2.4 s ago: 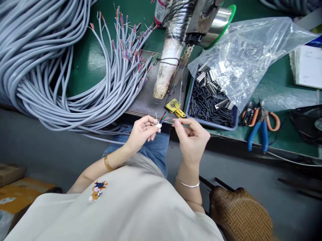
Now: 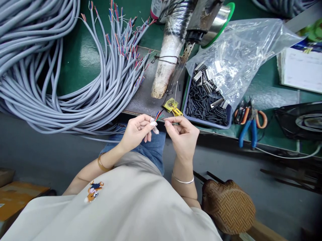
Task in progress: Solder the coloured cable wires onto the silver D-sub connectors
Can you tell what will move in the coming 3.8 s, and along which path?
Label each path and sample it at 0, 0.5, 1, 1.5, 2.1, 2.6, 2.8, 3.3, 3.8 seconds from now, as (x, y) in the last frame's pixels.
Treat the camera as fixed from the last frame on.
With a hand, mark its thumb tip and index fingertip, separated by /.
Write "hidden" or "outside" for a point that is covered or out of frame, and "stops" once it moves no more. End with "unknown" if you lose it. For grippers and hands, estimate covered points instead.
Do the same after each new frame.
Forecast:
left hand: (162, 122)/(153, 125) (165, 130)/(155, 127) (165, 127)/(154, 124) (166, 132)/(155, 127) (166, 131)/(154, 126) (163, 128)/(153, 125) (165, 131)/(154, 126) (163, 128)/(153, 124) (163, 128)/(154, 125)

